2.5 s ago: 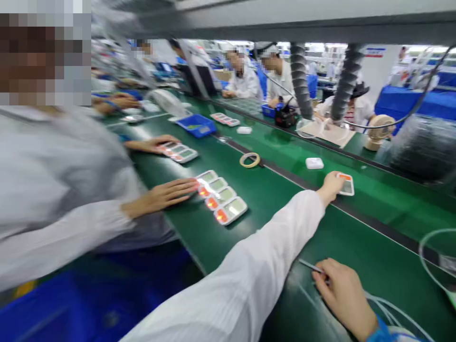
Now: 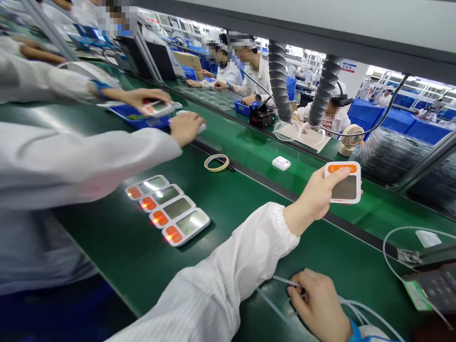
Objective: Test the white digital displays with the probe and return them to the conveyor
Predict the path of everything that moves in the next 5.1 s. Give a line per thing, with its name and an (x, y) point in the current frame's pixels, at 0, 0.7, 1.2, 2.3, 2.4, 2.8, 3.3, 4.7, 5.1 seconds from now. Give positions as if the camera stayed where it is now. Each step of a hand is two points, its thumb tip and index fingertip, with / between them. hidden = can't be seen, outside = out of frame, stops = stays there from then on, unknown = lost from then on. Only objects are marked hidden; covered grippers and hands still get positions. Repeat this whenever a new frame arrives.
white digital display with orange buttons: (343, 182) (343, 185) (343, 185) (331, 189) (316, 182) (325, 188) (324, 188) (287, 195) (287, 195)
white digital display with orange buttons: (147, 186) (147, 186) (147, 186) (147, 186) (147, 186) (147, 186) hidden (154, 193) (224, 203)
white digital display with orange buttons: (160, 198) (160, 198) (160, 198) (160, 198) (160, 198) (160, 198) hidden (171, 202) (245, 207)
white digital display with orange buttons: (172, 211) (172, 211) (172, 211) (172, 211) (172, 211) (172, 211) hidden (187, 214) (262, 216)
white digital display with orange buttons: (187, 226) (187, 226) (187, 226) (187, 226) (187, 226) (187, 226) hidden (201, 229) (279, 226)
left hand: (351, 169)/(353, 170) (350, 169)/(353, 174) (350, 169)/(354, 174) (332, 189)/(332, 183) (321, 185)/(318, 174) (320, 198)/(320, 189) (313, 187)/(312, 182) (194, 229)/(187, 192) (271, 228)/(252, 195)
right hand: (292, 287)/(292, 295) (292, 288)/(292, 296) (292, 288)/(291, 295) (292, 289)/(291, 293) (292, 289)/(290, 293) (288, 291)/(290, 290) (285, 287)/(289, 284) (293, 290)/(293, 298) (295, 289)/(293, 295)

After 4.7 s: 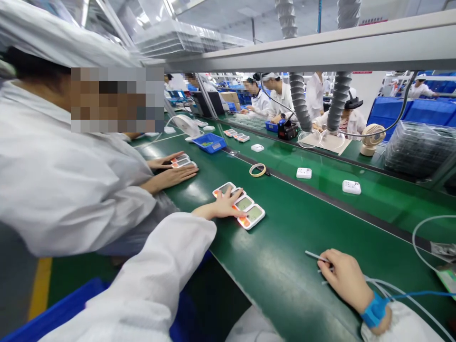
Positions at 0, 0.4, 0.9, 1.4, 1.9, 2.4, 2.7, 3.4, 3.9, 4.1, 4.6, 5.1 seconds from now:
white digital display with orange buttons: (224, 190) (265, 195) (283, 194) stops
white digital display with orange buttons: (233, 197) (280, 199) (297, 200) stops
white digital display with orange buttons: (242, 205) (293, 207) (310, 209) (310, 209) (310, 209) (310, 209) (310, 209) (310, 209) (310, 209) (312, 208) (326, 203) (317, 202)
white digital display with orange buttons: (252, 217) (307, 215) (327, 219) (327, 219) (327, 219) (327, 219) (327, 219) (327, 219) (327, 219) (327, 219) (343, 222) (337, 219)
translucent probe tubing: (316, 256) (316, 256) (317, 260) (317, 259) (316, 258) (316, 258) (316, 258) (316, 258) (317, 253) (345, 228) (352, 251) (345, 254)
left hand: (247, 216)/(240, 191) (301, 216)/(284, 192) (318, 238)/(324, 227) (304, 228)/(306, 216) (295, 220)/(291, 205) (297, 223)/(296, 207) (295, 220)/(293, 206) (276, 213)/(277, 200) (288, 214)/(292, 207) (319, 223)/(321, 210) (345, 231)/(347, 217) (339, 228)/(340, 211)
right hand: (321, 261)/(322, 268) (323, 261)/(322, 267) (323, 263)/(321, 266) (322, 262)/(321, 265) (322, 262)/(322, 265) (322, 262)/(322, 266) (323, 262)/(322, 267) (323, 261)/(322, 267) (323, 257)/(324, 267) (345, 237)/(341, 247) (339, 285)/(330, 264) (365, 286)/(355, 282)

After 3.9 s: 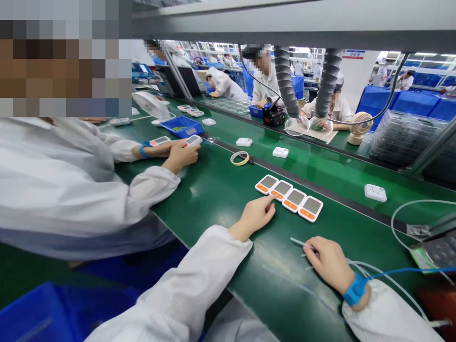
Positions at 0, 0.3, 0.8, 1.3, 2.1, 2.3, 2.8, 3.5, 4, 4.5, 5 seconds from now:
white digital display with orange buttons: (294, 199) (297, 197) (311, 193) (302, 192) stops
white digital display with orange buttons: (311, 208) (311, 208) (327, 210) (321, 208) (336, 224) (333, 221) (334, 222) (333, 223) (334, 224) (335, 226) (333, 212)
translucent probe tubing: (300, 242) (328, 217) (334, 239) (328, 242) (363, 204) (349, 221) (342, 223) (342, 223) (342, 224) (343, 227) (355, 260)
left hand: (271, 205)/(276, 197) (303, 212)/(306, 200) (328, 219)/(331, 206) (323, 217)/(325, 200) (338, 215)/(344, 212) (333, 214)/(339, 205) (336, 214)/(341, 208) (335, 211)/(341, 210) (335, 212)/(341, 209) (337, 218)/(341, 214) (337, 213)/(330, 198)
right hand: (306, 246)/(306, 255) (327, 226)/(324, 235) (319, 273)/(311, 253) (345, 270)/(336, 267) (364, 216)/(353, 202) (354, 216)/(349, 223) (342, 227)/(337, 227) (342, 223)/(340, 225) (342, 223)/(340, 227) (342, 225)/(342, 231) (335, 224)/(342, 203)

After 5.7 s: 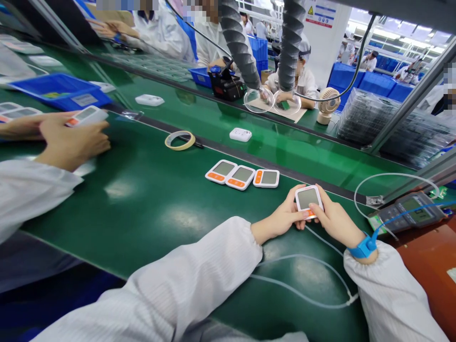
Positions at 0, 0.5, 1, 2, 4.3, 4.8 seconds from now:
white digital display with orange buttons: (309, 201) (308, 201) (308, 201) (308, 202) (339, 197) (339, 197)
translucent probe tubing: (322, 238) (322, 238) (322, 238) (322, 238) (297, 219) (300, 216)
right hand: (312, 205)/(313, 186) (311, 205)/(314, 186) (311, 206)/(314, 186) (311, 206)/(315, 187) (300, 223)/(296, 222) (300, 218)/(293, 214)

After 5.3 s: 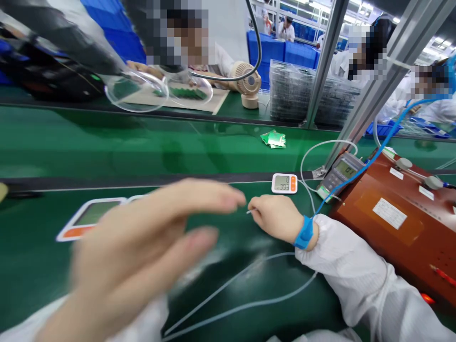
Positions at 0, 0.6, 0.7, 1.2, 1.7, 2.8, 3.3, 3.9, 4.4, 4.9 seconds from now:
white digital display with orange buttons: (204, 200) (225, 203) (235, 215) (242, 219) (241, 220) (243, 219) (240, 218) (246, 203) stops
translucent probe tubing: (252, 211) (253, 208) (248, 209) (246, 212) (246, 214) (248, 214) (248, 212) (241, 274) stops
left hand: (216, 209)/(221, 188) (230, 204)/(226, 194) (229, 203)/(243, 199) (232, 205)/(247, 197) (232, 206)/(246, 197) (231, 209)/(245, 196) (232, 208)/(241, 196) (246, 215)/(244, 192) (251, 218)/(244, 194) (253, 219)/(247, 194)
right hand: (253, 212)/(251, 212) (255, 208)/(254, 210) (251, 210)/(249, 211) (248, 213)/(247, 216) (248, 216)/(246, 220) (250, 216)/(248, 221) (249, 212)/(247, 215) (250, 206)/(250, 184) stops

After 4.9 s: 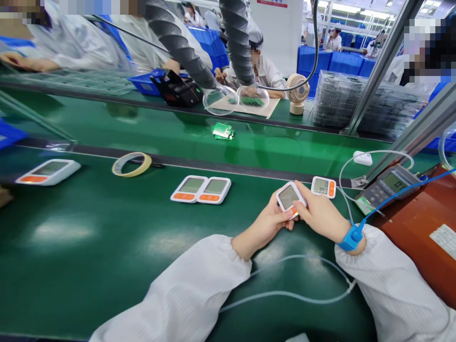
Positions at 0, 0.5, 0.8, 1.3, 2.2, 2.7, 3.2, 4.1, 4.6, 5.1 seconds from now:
white digital display with orange buttons: (214, 190) (214, 190) (214, 190) (214, 190) (214, 190) (227, 188) (262, 190) (254, 217) (253, 219) (259, 221)
translucent probe tubing: (285, 258) (285, 258) (285, 258) (285, 258) (285, 258) (285, 258) (266, 227) (286, 206) (285, 209) (285, 210)
left hand: (298, 212)/(291, 189) (298, 211)/(291, 189) (298, 211)/(291, 189) (298, 212)/(291, 190) (290, 200)/(289, 190) (257, 193)/(254, 180) (269, 200)/(268, 178) (274, 213)/(285, 194) (276, 209)/(287, 195) (280, 208)/(288, 193)
right hand: (296, 202)/(295, 181) (296, 201)/(296, 181) (296, 202)/(295, 181) (296, 202)/(295, 181) (299, 201)/(298, 182) (272, 261)/(265, 235) (290, 226)/(270, 218) (291, 209)/(283, 206) (287, 210)/(287, 213) (289, 212)/(288, 216)

